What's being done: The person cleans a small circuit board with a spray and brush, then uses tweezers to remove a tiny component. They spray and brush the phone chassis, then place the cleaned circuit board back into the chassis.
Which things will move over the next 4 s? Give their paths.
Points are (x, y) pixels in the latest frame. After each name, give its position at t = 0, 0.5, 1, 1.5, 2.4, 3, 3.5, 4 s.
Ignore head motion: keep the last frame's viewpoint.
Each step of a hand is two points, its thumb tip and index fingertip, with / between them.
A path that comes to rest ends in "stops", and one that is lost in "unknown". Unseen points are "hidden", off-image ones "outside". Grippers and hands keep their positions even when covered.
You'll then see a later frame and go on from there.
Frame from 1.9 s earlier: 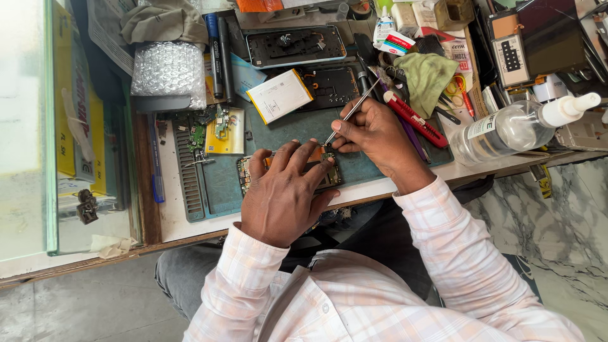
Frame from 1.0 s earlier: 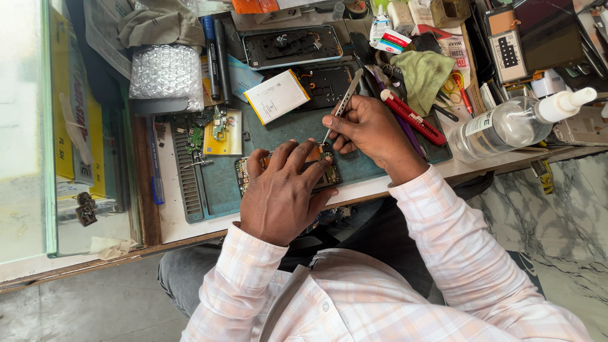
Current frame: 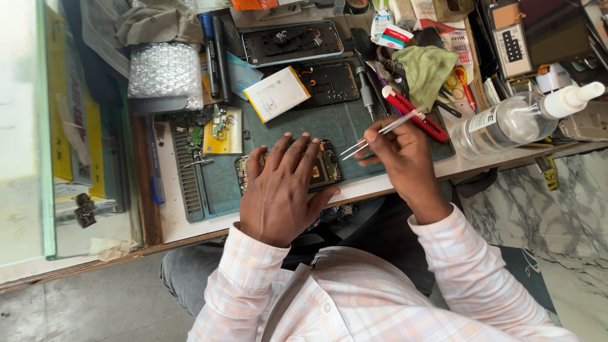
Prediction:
metal tweezers: (382, 132) (379, 136) (379, 137) (379, 137) (400, 138) (344, 178) (339, 182) (356, 174)
small green circuit board: (331, 162) (331, 162) (331, 162) (331, 162) (331, 162) (300, 187) (300, 188) (305, 187)
phone chassis with orange interior: (289, 168) (289, 168) (289, 168) (289, 168) (289, 168) (289, 168) (289, 168) (302, 162)
left hand: (335, 192)/(313, 140) (338, 192)/(312, 142) (339, 191)/(312, 142) (338, 190)/(312, 139) (346, 183)/(333, 128) (321, 224)/(297, 153) stops
right hand: (365, 127)/(364, 127) (359, 137)/(358, 134) (359, 139)/(358, 137) (359, 138)/(356, 135) (392, 140)/(386, 134) (328, 190)/(329, 172) (341, 183)/(338, 175) (359, 172)/(354, 165)

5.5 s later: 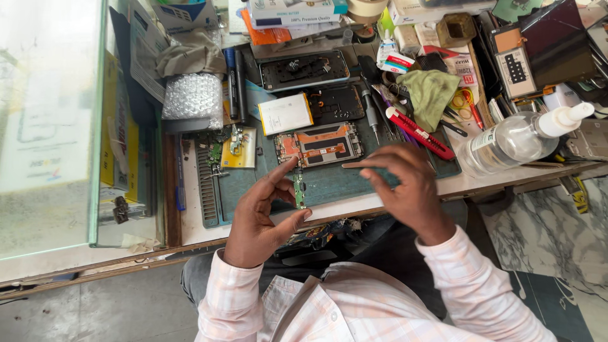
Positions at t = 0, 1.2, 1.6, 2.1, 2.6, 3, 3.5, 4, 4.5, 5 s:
left hand: (311, 219)/(293, 159) (319, 223)/(302, 170) (321, 224)/(304, 171) (319, 222)/(302, 172) (323, 220)/(302, 169) (315, 211)/(299, 172) (310, 208)/(304, 171) (309, 206)/(305, 172) (306, 207)/(298, 173) (305, 206)/(300, 176)
right hand: (360, 172)/(366, 162) (329, 189)/(324, 192) (375, 154)/(382, 151) (385, 152)/(391, 150) (331, 205)/(328, 198) (321, 210)/(325, 209) (312, 221)/(322, 216) (310, 223)/(320, 215) (311, 223)/(320, 213) (474, 143)/(604, 119)

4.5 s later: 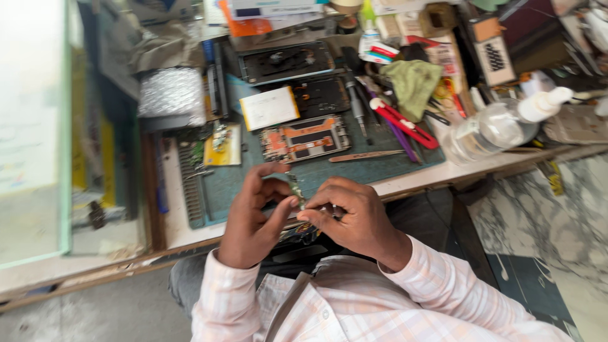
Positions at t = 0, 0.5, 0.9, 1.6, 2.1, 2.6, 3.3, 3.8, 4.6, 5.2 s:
small green circuit board: (296, 191) (292, 190) (284, 191) (292, 204) (295, 216) (298, 217) (298, 216) (298, 216) (292, 204) (286, 191)
clear spray bottle: (500, 127) (500, 127) (555, 150) (355, 243) (327, 247) (328, 250) (328, 249) (406, 213) (495, 127) (504, 125)
left hand: (295, 201)/(285, 167) (293, 201)/(287, 170) (287, 198)/(282, 167) (295, 214)/(287, 179) (298, 216)/(292, 187) (298, 217)/(291, 190) (298, 215)/(291, 190) (294, 213)/(295, 188) (292, 214)/(295, 191) (287, 202)/(289, 178)
right hand: (301, 218)/(309, 207) (460, 130)/(586, 102) (506, 154)/outside (345, 249)/(342, 169) (314, 259)/(307, 203) (315, 239)/(306, 205) (313, 238)/(306, 202) (402, 200)/(422, 154) (492, 108)/(567, 87) (477, 144)/(591, 117)

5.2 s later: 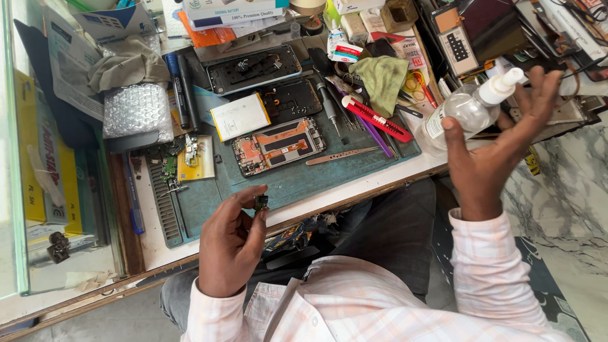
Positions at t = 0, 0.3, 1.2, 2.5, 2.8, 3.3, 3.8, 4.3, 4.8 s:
small green circuit board: (260, 203) (260, 204) (252, 210) (254, 210) (253, 212) (253, 214) (259, 215) stops
purple toothbrush: (369, 127) (369, 127) (369, 127) (370, 129) (367, 119) (338, 180) (292, 213) (291, 207) (295, 197)
left hand: (262, 214)/(262, 190) (262, 217)/(262, 192) (255, 217)/(253, 193) (250, 211)/(252, 203) (248, 210)/(252, 206) (244, 213)/(253, 210) (248, 213)/(261, 210) stops
right hand: (443, 134)/(544, 97) (426, 130)/(515, 84) (454, 44)/(476, 19) (362, 132)/(379, 122) (365, 128)/(374, 125) (336, 189)/(330, 182) (283, 220)/(293, 210) (284, 212)/(293, 204) (285, 215)/(295, 208)

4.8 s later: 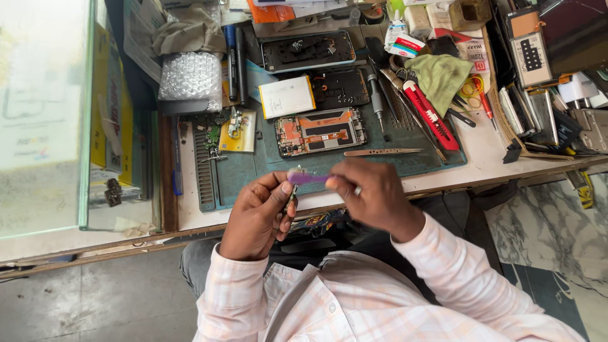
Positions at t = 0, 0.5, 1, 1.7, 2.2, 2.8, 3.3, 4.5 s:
purple toothbrush: (331, 179) (328, 180) (321, 194) (323, 186) (320, 199) (328, 179) (325, 176) (323, 178)

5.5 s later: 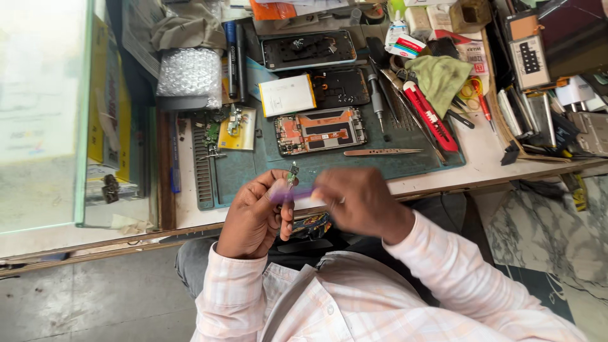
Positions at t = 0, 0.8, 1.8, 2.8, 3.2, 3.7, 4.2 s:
small green circuit board: (293, 182) (290, 182) (278, 183) (277, 180) (277, 183) (281, 177) (285, 177)
purple toothbrush: (314, 191) (313, 193) (320, 177) (320, 179) (312, 194) (307, 196) (312, 191)
left hand: (283, 185)/(293, 182) (277, 180)/(290, 181) (269, 177)/(278, 188) (269, 178)/(280, 186) (269, 179)/(280, 186) (269, 178)/(290, 180) (271, 180)/(294, 177)

